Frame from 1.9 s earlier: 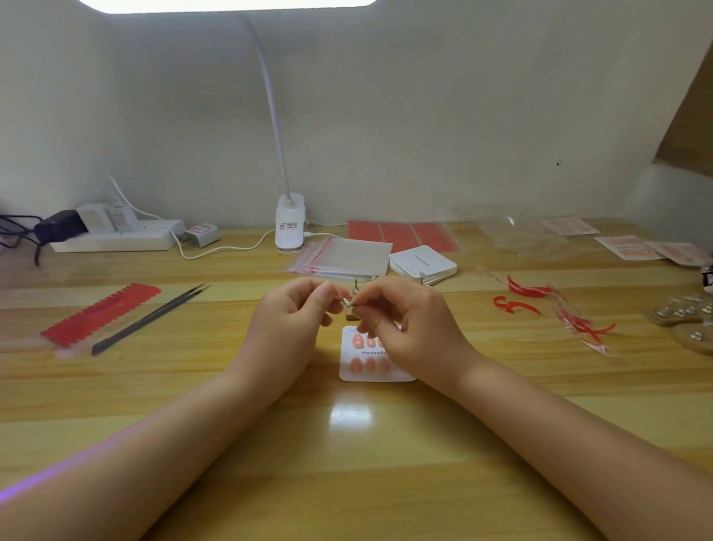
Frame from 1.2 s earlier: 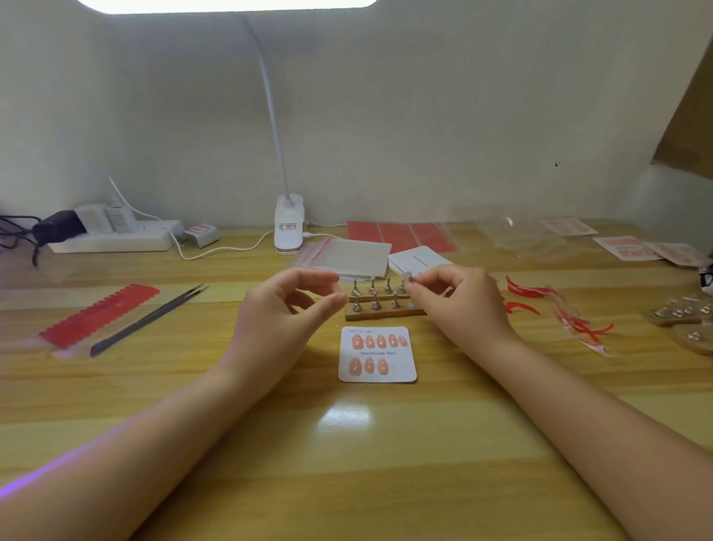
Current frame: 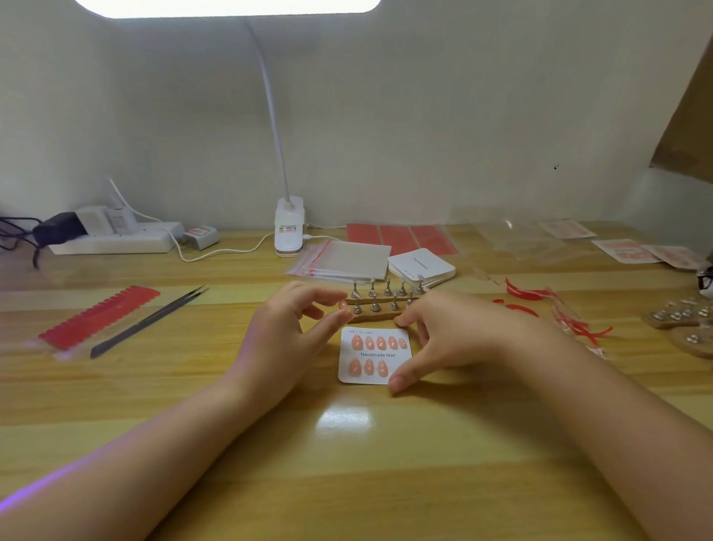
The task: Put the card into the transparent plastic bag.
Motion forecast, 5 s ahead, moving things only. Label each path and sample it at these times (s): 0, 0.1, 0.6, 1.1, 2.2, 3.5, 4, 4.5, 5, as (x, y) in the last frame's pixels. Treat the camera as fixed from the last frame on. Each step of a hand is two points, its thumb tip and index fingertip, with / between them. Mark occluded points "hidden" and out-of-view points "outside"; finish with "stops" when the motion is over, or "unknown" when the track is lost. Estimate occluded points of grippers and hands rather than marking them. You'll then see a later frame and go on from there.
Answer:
white press-on nail display card: (375, 356) (375, 356) (373, 357) (360, 318) (336, 246) (339, 250) (352, 239) (343, 251) (347, 256)
left hand: (352, 313)/(350, 294) (350, 315)/(349, 301) (353, 336)/(354, 326) (331, 308)/(330, 291) (355, 276)/(352, 246) (349, 265)/(341, 267) (321, 241)/(304, 201) (313, 247)/(327, 254) (319, 254)/(330, 245)
right hand: (385, 389)/(398, 332) (383, 388)/(396, 335) (385, 389)/(385, 327) (386, 321)/(388, 311) (362, 255)/(356, 250) (361, 261)/(356, 252) (367, 259)/(373, 245) (370, 265)/(366, 254) (370, 268)/(371, 252)

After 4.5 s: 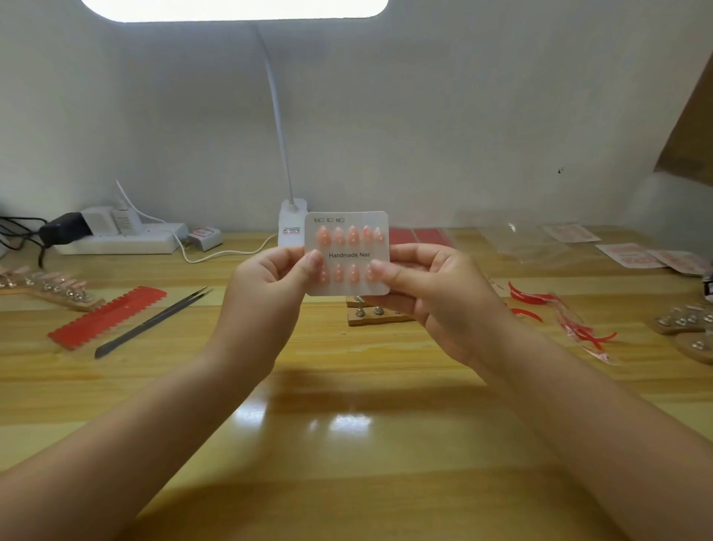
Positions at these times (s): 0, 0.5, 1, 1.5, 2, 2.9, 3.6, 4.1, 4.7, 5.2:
white press-on nail display card: (348, 254) (351, 259) (349, 252) (373, 313) (381, 367) stops
small metal nail holder peg: hidden hidden (431, 304) (429, 301) (431, 281) (363, 313) (373, 300) (422, 294) (430, 302) hidden
pink artificial nail: (354, 273) (360, 278) (375, 271) (397, 328) (401, 380) stops
small pink artificial nail: hidden hidden hidden hidden (428, 277) (358, 313) (348, 304) hidden hidden (365, 322)
left hand: (317, 250)/(331, 256) (323, 257)/(334, 248) (316, 258)/(327, 251) (350, 304)/(347, 255) (371, 336)/(360, 293) (363, 322)/(362, 308) (344, 307)/(351, 301) (357, 324)/(356, 310) (362, 322)/(356, 311) (371, 327)/(346, 332)
right hand: (374, 268)/(370, 256) (374, 271)/(374, 255) (449, 292)/(457, 300) (421, 300)/(426, 302) (428, 285)/(427, 289) (372, 318)/(369, 313) (380, 309)/(377, 307) (416, 291)/(423, 300) (428, 298)/(436, 296) (360, 320)/(362, 332)

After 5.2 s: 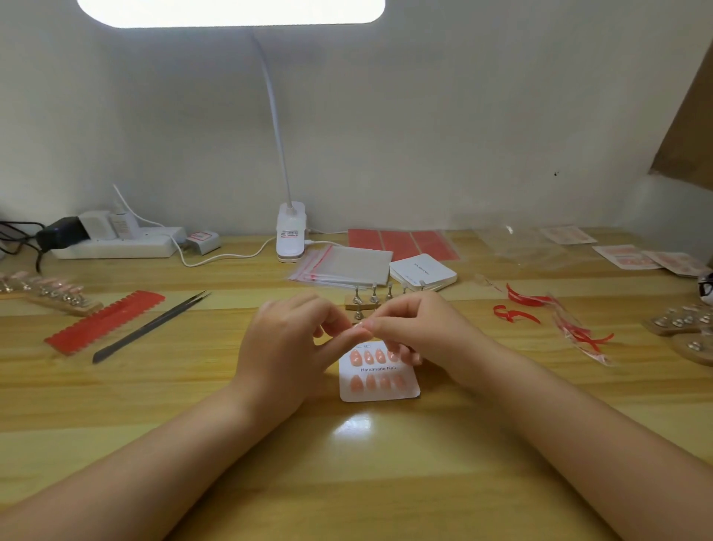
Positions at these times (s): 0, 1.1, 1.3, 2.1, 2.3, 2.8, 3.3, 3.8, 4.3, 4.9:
white press-on nail display card: (379, 370) (379, 370) (379, 370) (379, 370) (377, 371) (370, 369) (373, 342) (341, 279) (339, 273) (347, 265)
pink artificial nail: (399, 382) (399, 382) (399, 382) (399, 382) (399, 382) (395, 377) (394, 354) (362, 302) (358, 294) hidden
small pink artificial nail: (363, 325) (365, 310) (360, 313) hidden hidden hidden hidden hidden hidden (363, 264)
left hand: (370, 330)/(345, 335) (366, 324)/(362, 300) (365, 325)/(362, 303) (354, 340)/(356, 331) (354, 340)/(356, 329) (335, 321)/(335, 311) (307, 304)/(305, 298) (308, 253)/(303, 245) (302, 251)/(301, 241) (356, 273)/(359, 244)
right hand: (359, 323)/(361, 335) (362, 312)/(354, 325) (358, 312)/(352, 328) (409, 412)/(390, 328) (406, 405)/(390, 329) (401, 396)/(373, 315) (398, 371)/(386, 306) (360, 329)/(371, 238) (371, 288)/(367, 286) (372, 273)/(362, 270)

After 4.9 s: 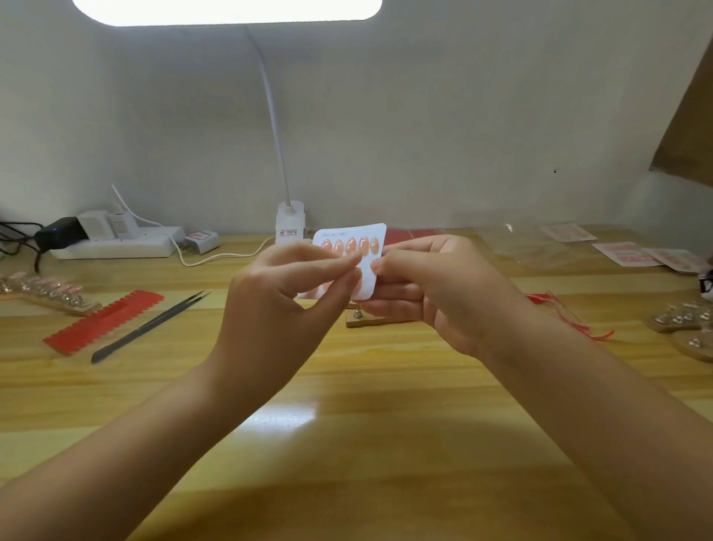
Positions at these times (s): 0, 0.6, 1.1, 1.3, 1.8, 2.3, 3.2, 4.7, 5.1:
white press-on nail display card: (344, 263) (341, 258) (346, 251) (343, 252) (342, 253) (346, 246) (347, 245) (342, 271) (336, 269)
small pink artificial nail: (361, 262) (364, 274) (369, 277) (367, 275) (367, 280) (374, 268) hidden hidden hidden
left hand: (354, 271)/(357, 242) (362, 282)/(363, 267) (352, 269)/(353, 251) (365, 276)/(357, 260) (365, 278)/(360, 276) (323, 251)/(323, 246) (329, 256)/(324, 250) (359, 294)/(352, 286) (344, 277)/(338, 277)
right hand: (370, 271)/(360, 269) (363, 271)/(357, 267) (369, 266)/(365, 258) (363, 267)/(360, 262) (365, 269)/(362, 269) (373, 263)/(368, 255) (373, 270)/(364, 268) (368, 282)/(356, 298) (360, 279)/(348, 291)

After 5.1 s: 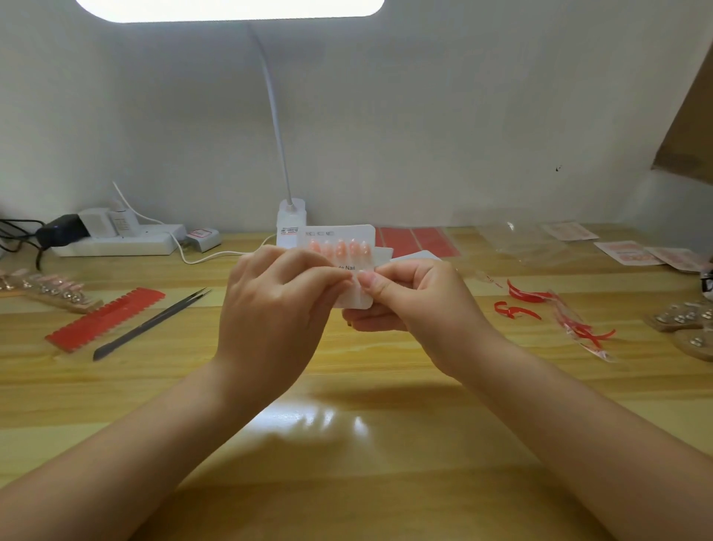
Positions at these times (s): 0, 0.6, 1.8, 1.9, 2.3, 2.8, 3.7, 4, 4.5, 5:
white press-on nail display card: (339, 267) (343, 246) (350, 257) (346, 260) (347, 272) (353, 288) (358, 345) stops
transparent plastic bag: hidden hidden hidden hidden hidden hidden hidden (351, 263) (371, 208) (376, 236)
pink artificial nail: hidden hidden (360, 278) hidden hidden hidden (376, 357) stops
left hand: (346, 274)/(340, 275) (345, 276)/(347, 254) (339, 262)/(339, 250) (368, 291)/(356, 272) (353, 293)/(355, 289) (343, 289)/(351, 289) (334, 229)/(327, 242) (353, 263)/(329, 257) (356, 220)/(350, 195) (342, 229)/(323, 212)
right hand: (362, 277)/(350, 289) (374, 260)/(356, 269) (369, 267)/(361, 283) (368, 266)/(352, 287) (372, 278)/(353, 304) (362, 297)/(342, 313) (381, 326)/(412, 356) (378, 316)/(412, 350) (379, 286)/(394, 302) (388, 271)/(382, 268)

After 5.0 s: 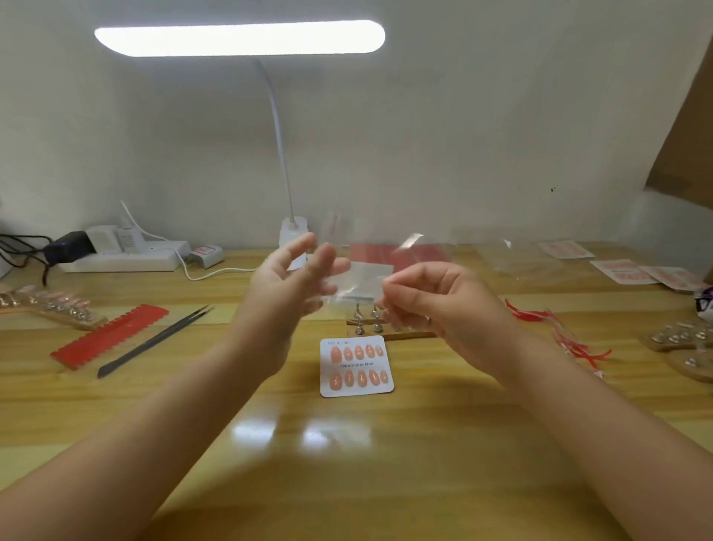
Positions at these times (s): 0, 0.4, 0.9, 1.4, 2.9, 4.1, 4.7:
white press-on nail display card: (356, 366) (356, 366) (356, 366) (356, 366) (328, 325) (348, 257) (367, 279)
transparent plastic bag: (377, 259) (387, 282) (391, 287) (397, 291) (412, 267) (431, 275) (362, 276)
left hand: (344, 253)/(324, 234) (349, 280)/(344, 275) (349, 269)/(351, 267) (371, 279)/(360, 281) (336, 289)/(310, 308) (337, 252)/(320, 246) (334, 259)/(338, 264)
right hand: (388, 293)/(382, 290) (384, 306)/(378, 278) (387, 298)/(392, 282) (383, 303)/(387, 283) (408, 277)/(418, 261) (394, 281)/(387, 261) (376, 289)/(366, 273)

